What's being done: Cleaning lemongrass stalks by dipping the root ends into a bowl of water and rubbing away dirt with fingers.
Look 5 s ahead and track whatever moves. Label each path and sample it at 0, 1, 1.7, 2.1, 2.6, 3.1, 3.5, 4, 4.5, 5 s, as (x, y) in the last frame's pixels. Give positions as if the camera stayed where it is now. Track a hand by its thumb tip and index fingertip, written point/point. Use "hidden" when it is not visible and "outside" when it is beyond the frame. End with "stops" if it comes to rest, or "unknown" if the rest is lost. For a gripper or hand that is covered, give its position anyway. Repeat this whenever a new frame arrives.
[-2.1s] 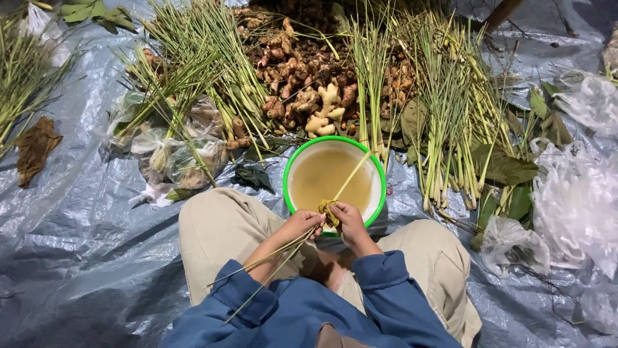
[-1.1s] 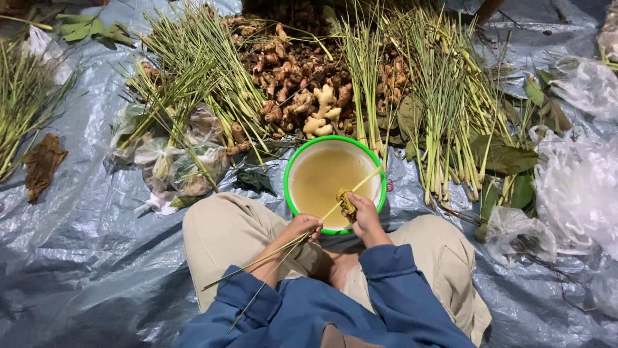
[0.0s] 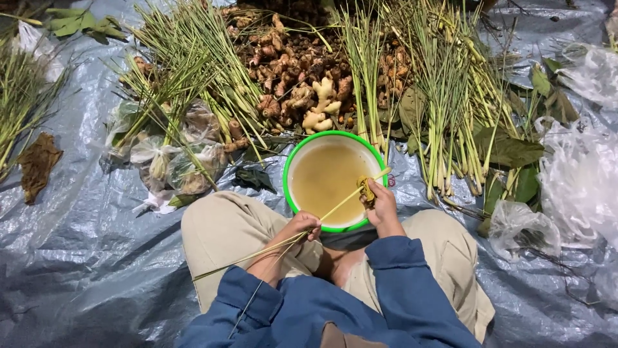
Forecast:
small yellow scrubbing cloth: (367, 192) (362, 188) (326, 210) (325, 214) (331, 211) (344, 203) (352, 196) (344, 199) (334, 202) (322, 212)
left hand: (321, 221)/(312, 231) (324, 217)/(317, 227) (319, 210)/(313, 221) (318, 223)/(315, 230) (321, 229)/(309, 232) (324, 234)/(309, 235) (318, 211)/(319, 226) (309, 202)/(321, 222) (317, 209)/(322, 219) (321, 213)/(319, 224)
right hand: (371, 178)/(368, 184) (370, 177)/(365, 182) (329, 202)/(329, 207) (323, 207)/(327, 213) (331, 201)/(333, 208) (345, 192)/(344, 197) (357, 185)/(353, 188) (351, 189)/(347, 188) (341, 194)/(335, 189) (323, 207)/(322, 209)

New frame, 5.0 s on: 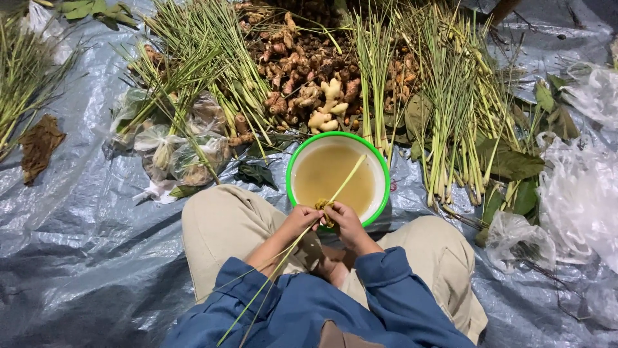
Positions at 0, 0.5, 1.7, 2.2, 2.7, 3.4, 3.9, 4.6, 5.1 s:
lemongrass stalk: (302, 234) (302, 234) (302, 235) (297, 203) (284, 214) (287, 237) stops
small yellow scrubbing cloth: (324, 211) (328, 213) (349, 201) (366, 195) (334, 207) (333, 207) (339, 204) (348, 199) (355, 198)
left hand: (324, 212)/(321, 223) (323, 217)/(322, 226) (324, 219)/(326, 226) (314, 200)/(327, 212) (311, 197)/(323, 213) (322, 210)/(322, 221) (323, 213)/(324, 222) stops
right hand: (326, 206)/(325, 208) (328, 205)/(327, 206) (351, 190)/(350, 192) (372, 179)/(369, 182) (337, 201)/(334, 198) (334, 201)/(338, 203) (340, 197)/(343, 199) (349, 191)/(351, 195) (354, 188)/(356, 192)

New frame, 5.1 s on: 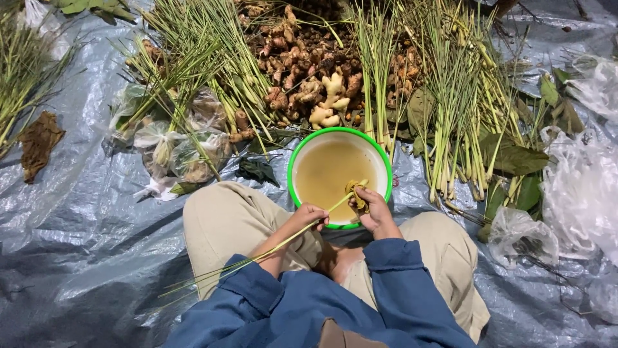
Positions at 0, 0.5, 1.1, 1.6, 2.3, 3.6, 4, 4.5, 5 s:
lemongrass stalk: (290, 238) (290, 239) (290, 239) (290, 240) (292, 238) (296, 232) (299, 235) stops
small yellow scrubbing cloth: (356, 196) (362, 195) (366, 193) (367, 192) (376, 190) (357, 196) (350, 198) (331, 209) (329, 209)
right hand: (356, 186)/(358, 190) (361, 185)/(362, 188) (367, 182)/(367, 186) (369, 180)/(369, 184) (379, 179)/(379, 181) (360, 182)/(360, 187) (355, 185)/(353, 191) (331, 200)/(329, 204) (328, 201)/(328, 202)

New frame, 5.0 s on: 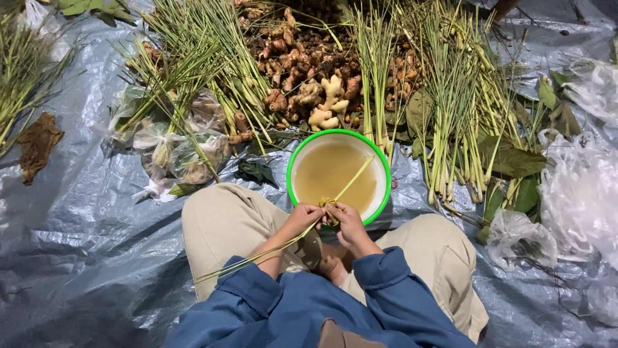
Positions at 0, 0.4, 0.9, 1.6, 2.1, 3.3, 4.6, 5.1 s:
small yellow scrubbing cloth: (328, 211) (334, 211) (342, 205) (356, 201) (363, 196) (326, 210) (339, 205) (344, 203)
right hand: (327, 203)/(327, 204) (333, 199)/(333, 205) (342, 194)/(344, 199) (356, 189)/(356, 194) (364, 185)/(364, 190) (329, 203)/(323, 205) (340, 196)/(340, 199) (345, 193)/(345, 196)

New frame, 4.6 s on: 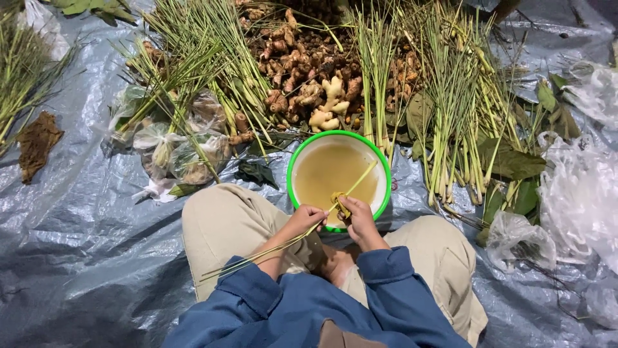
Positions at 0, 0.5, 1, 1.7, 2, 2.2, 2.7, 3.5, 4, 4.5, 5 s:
lemongrass stalk: (304, 235) (304, 235) (304, 235) (304, 236) (304, 235) (298, 226) (286, 243) (288, 250) stops
small yellow scrubbing cloth: (340, 205) (345, 203) (351, 200) (363, 197) (364, 196) (363, 197) (337, 208) (336, 211) (343, 209) (346, 207) (349, 205)
left hand: (327, 213)/(324, 222) (326, 216)/(323, 225) (324, 219)/(322, 227) (326, 219)/(324, 228) (327, 219)/(323, 229) (320, 206)/(320, 221) (319, 202)/(324, 220) (326, 214)/(324, 226) (327, 217)/(325, 228) stops
right hand: (341, 195)/(340, 199) (346, 192)/(346, 196) (351, 191)/(350, 195) (364, 186)/(364, 193) (366, 186)/(366, 192) (365, 185)/(364, 191) (339, 200)/(341, 203) (335, 204)/(335, 206) (341, 200)/(344, 204) (347, 197)/(350, 203) (350, 194)/(353, 201)

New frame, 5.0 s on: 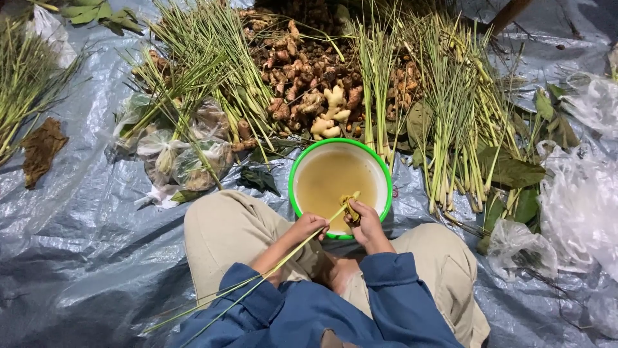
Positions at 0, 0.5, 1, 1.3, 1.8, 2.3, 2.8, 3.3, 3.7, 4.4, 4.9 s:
lemongrass stalk: (291, 255) (289, 254) (289, 253) (287, 249) (289, 248) (297, 239) stops
small yellow scrubbing cloth: (350, 209) (354, 207) (360, 205) (373, 201) (344, 210) (357, 205) (329, 215) (330, 215) (335, 214) (344, 210) (348, 207)
left hand: (328, 222)/(325, 232) (328, 223)/(323, 232) (329, 220)/(320, 231) (328, 217)/(319, 230) (323, 209)/(320, 222) (325, 216)/(326, 225) stops
right hand: (350, 198)/(353, 205) (356, 194)/(357, 203) (364, 191)/(362, 197) (377, 186)/(375, 191) (352, 193)/(345, 200) (362, 189)/(358, 199) (335, 205)/(329, 211) (331, 206)/(328, 209) (338, 203)/(334, 206) (348, 198)/(345, 202) (352, 195)/(349, 200)

